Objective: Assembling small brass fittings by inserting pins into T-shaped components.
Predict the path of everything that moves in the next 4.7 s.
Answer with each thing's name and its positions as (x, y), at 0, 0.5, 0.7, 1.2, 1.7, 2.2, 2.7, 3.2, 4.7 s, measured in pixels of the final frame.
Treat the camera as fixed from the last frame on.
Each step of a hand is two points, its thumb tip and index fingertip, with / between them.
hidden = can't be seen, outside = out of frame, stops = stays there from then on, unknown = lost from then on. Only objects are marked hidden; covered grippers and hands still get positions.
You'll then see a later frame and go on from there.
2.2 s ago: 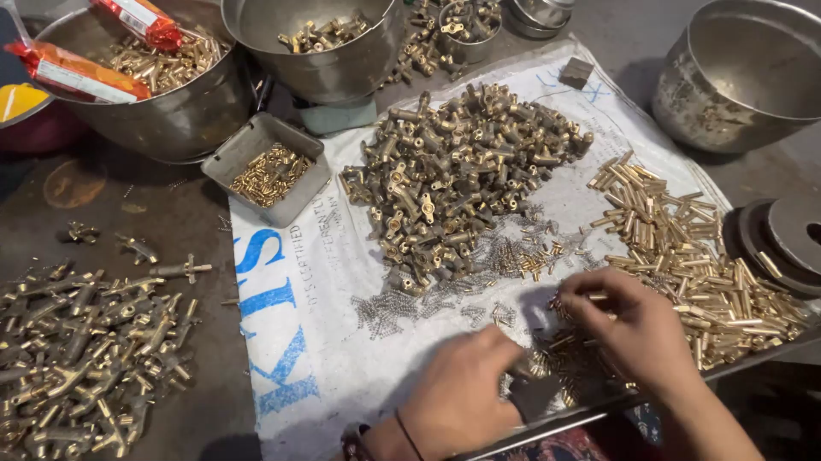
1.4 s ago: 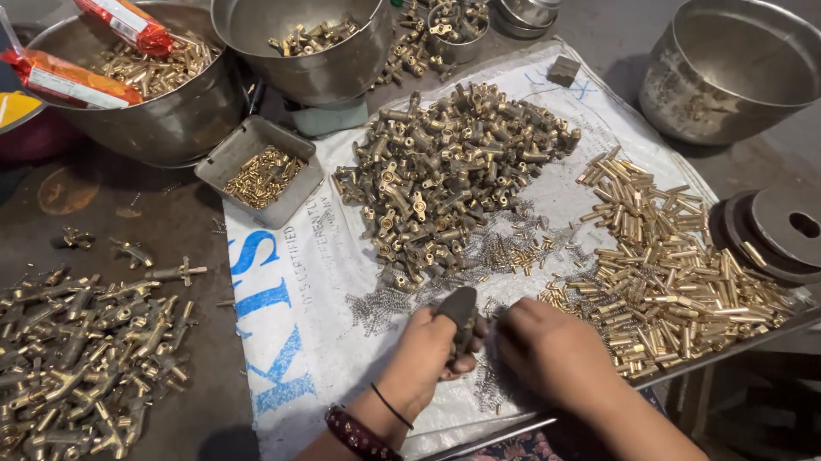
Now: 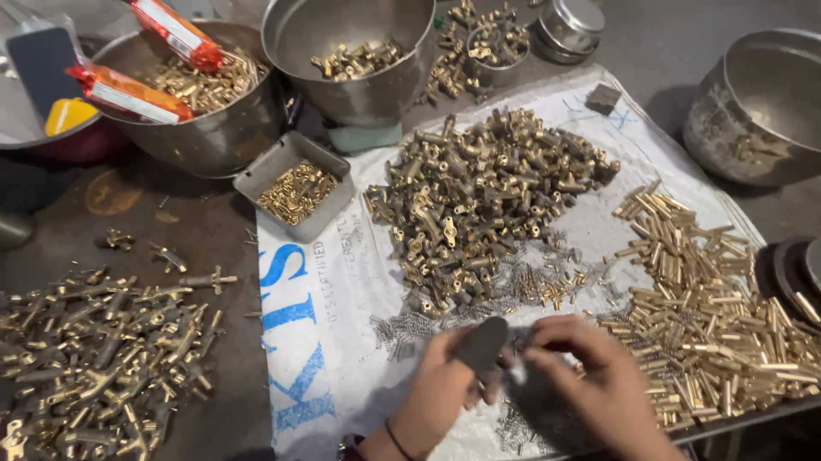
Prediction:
brass T-shaped fitting: hidden hidden hidden hidden hidden hidden hidden (397, 303) (491, 339)
left hand: (489, 334)/(505, 358) (367, 313)/(388, 306) (411, 355)/(428, 354) (535, 337)/(546, 350) (397, 442)/(393, 442) (553, 363)/(570, 354) (425, 349)/(424, 304) (417, 328)/(424, 276) (510, 359)/(519, 341)
right hand: (538, 361)/(539, 345) (546, 381)/(535, 362) (581, 382)/(571, 351) (608, 345)/(598, 322) (519, 373)/(495, 320) (624, 332)/(623, 308) (511, 340)/(500, 319) (512, 295)/(495, 275) (613, 257)/(613, 240)

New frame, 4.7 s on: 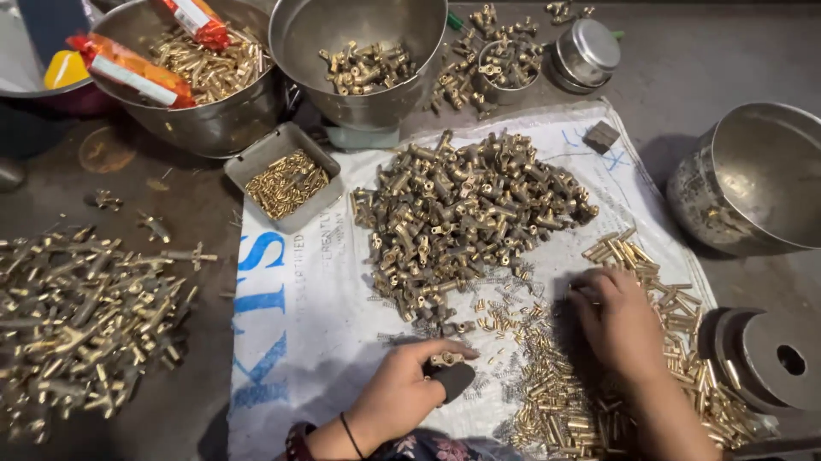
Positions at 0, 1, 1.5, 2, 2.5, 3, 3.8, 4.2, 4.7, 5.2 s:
brass T-shaped fitting: (445, 360) (431, 385) (434, 368) (429, 395) (448, 371) hidden hidden hidden hidden hidden
brass T-shaped fitting: hidden hidden hidden hidden hidden (391, 337) (477, 351) (481, 363) (475, 372) (470, 367)
left hand: (458, 382)/(471, 366) (442, 353)/(457, 373) (428, 335)/(450, 362) (445, 351)/(459, 372) (459, 390)/(476, 375) (394, 362)/(409, 333) (478, 382)/(497, 356) (482, 380)/(494, 353) (493, 388)/(498, 371) (470, 387)/(477, 370)
right hand: (576, 299)/(580, 283) (485, 314)/(485, 304) (471, 360)/(469, 345) (461, 377)/(465, 368) (493, 357)/(487, 343) (521, 292)/(532, 277) (522, 361)/(523, 339) (512, 358)/(516, 341) (598, 291)/(599, 273) (504, 363)/(495, 352)

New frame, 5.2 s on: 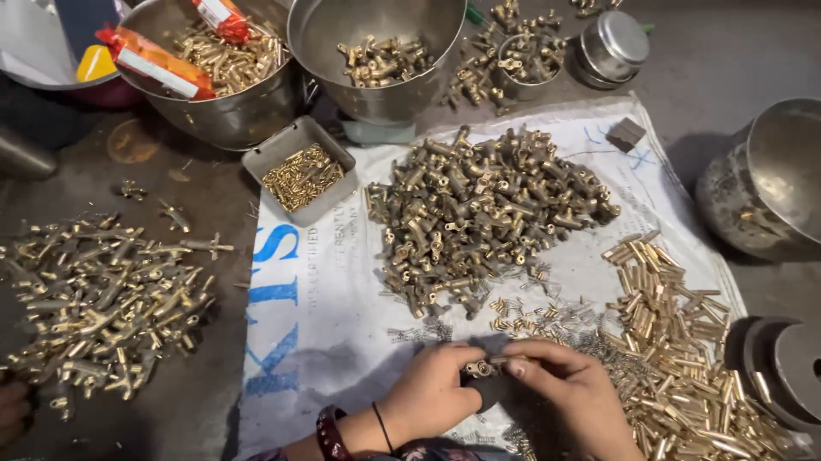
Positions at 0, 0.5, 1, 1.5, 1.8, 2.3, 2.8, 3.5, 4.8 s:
brass T-shaped fitting: (481, 369) (494, 387) (466, 389) (455, 362) (449, 347) (453, 379) (373, 361) (243, 333) (243, 333)
brass T-shaped fitting: hidden hidden hidden hidden hidden hidden hidden (477, 431) (509, 364)
left hand: (481, 390)/(488, 372) (497, 415)/(501, 399) (487, 367)/(490, 392) (465, 342)/(469, 362) (438, 309)/(457, 353) (452, 350)/(466, 366) (192, 298)/(184, 285) (467, 443)/(488, 433) (516, 385)/(524, 361)
right hand: (517, 366)/(508, 355) (517, 377)/(504, 375) (524, 318)/(522, 302) (491, 300)/(494, 292) (480, 351)/(480, 337) (468, 376)/(474, 365) (481, 316)/(496, 298) (424, 320)/(416, 301) (533, 369)/(534, 356)

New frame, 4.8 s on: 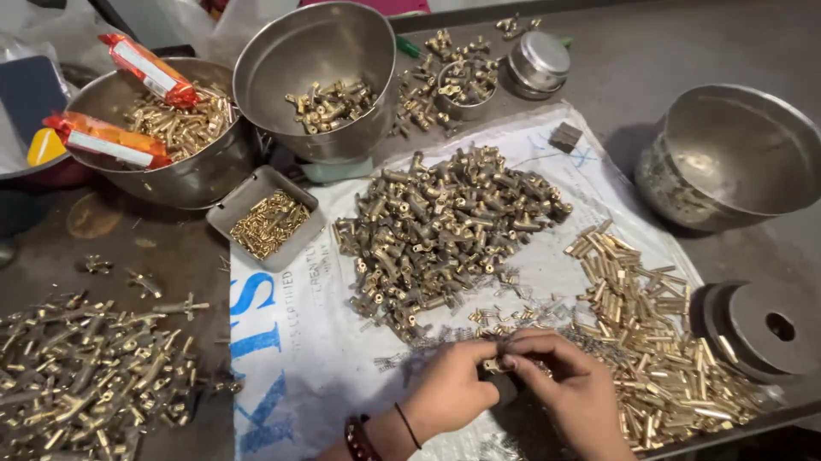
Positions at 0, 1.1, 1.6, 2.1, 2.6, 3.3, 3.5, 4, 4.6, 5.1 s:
brass T-shaped fitting: (493, 366) (485, 375) (499, 383) (473, 390) (461, 365) hidden hidden hidden hidden hidden
brass T-shaped fitting: hidden hidden hidden hidden hidden hidden hidden (465, 349) (479, 365) (489, 379)
left hand: (502, 385)/(506, 360) (493, 398)/(501, 390) (490, 413)/(503, 402) (490, 357)/(499, 382) (454, 329)/(476, 367) (490, 356)/(500, 374) (481, 350)/(497, 360) (479, 356)/(490, 353) (484, 381)/(494, 356) (507, 394)/(505, 387)
right hand: (514, 366)/(513, 354) (527, 325)/(522, 305) (517, 364)/(513, 360) (514, 314)/(507, 305) (510, 327)/(504, 315) (520, 263)/(527, 251) (514, 253)/(523, 233) (563, 247)/(562, 235) (503, 364)/(503, 348) (583, 228)/(594, 219)

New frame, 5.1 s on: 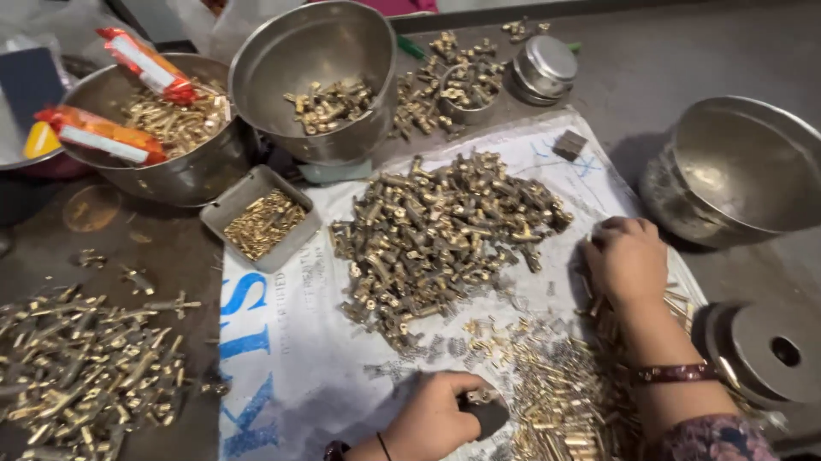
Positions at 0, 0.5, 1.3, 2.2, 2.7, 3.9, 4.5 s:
brass T-shaped fitting: (480, 397) (483, 388) (462, 402) (441, 382) (452, 399) hidden hidden
left hand: (497, 414)/(496, 407) (483, 411)/(493, 404) (475, 381)/(484, 391) (443, 336)/(462, 362) (453, 356)/(470, 368) (481, 397)/(484, 383) (468, 398)/(476, 374)
right hand: (584, 245)/(596, 236) (507, 381)/(494, 372) (527, 343)/(526, 335) (502, 341)/(499, 327) (470, 392)/(474, 377) (493, 326)/(496, 315) (478, 385)/(484, 376)

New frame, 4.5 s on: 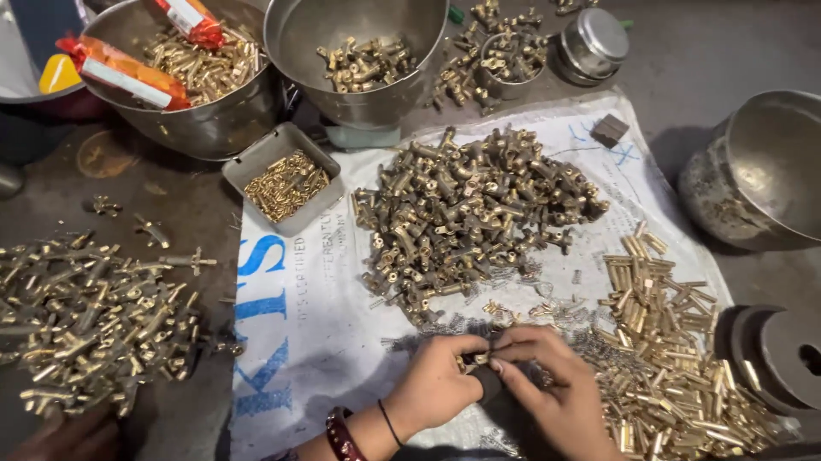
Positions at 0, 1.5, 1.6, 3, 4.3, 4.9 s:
brass T-shaped fitting: (475, 361) (494, 374) (490, 375) (451, 367) hidden hidden
brass T-shaped fitting: hidden hidden hidden hidden (469, 307) (460, 341)
left hand: (487, 377)/(497, 353) (482, 397)/(500, 379) (481, 397)/(499, 381) (450, 332)/(467, 344) (471, 371)/(481, 357) (463, 370)/(473, 346)
right hand: (501, 365)/(508, 356) (522, 362)/(520, 351) (515, 369)/(516, 355) (474, 360)/(474, 347) (502, 303)/(502, 277) (472, 352)/(471, 323)

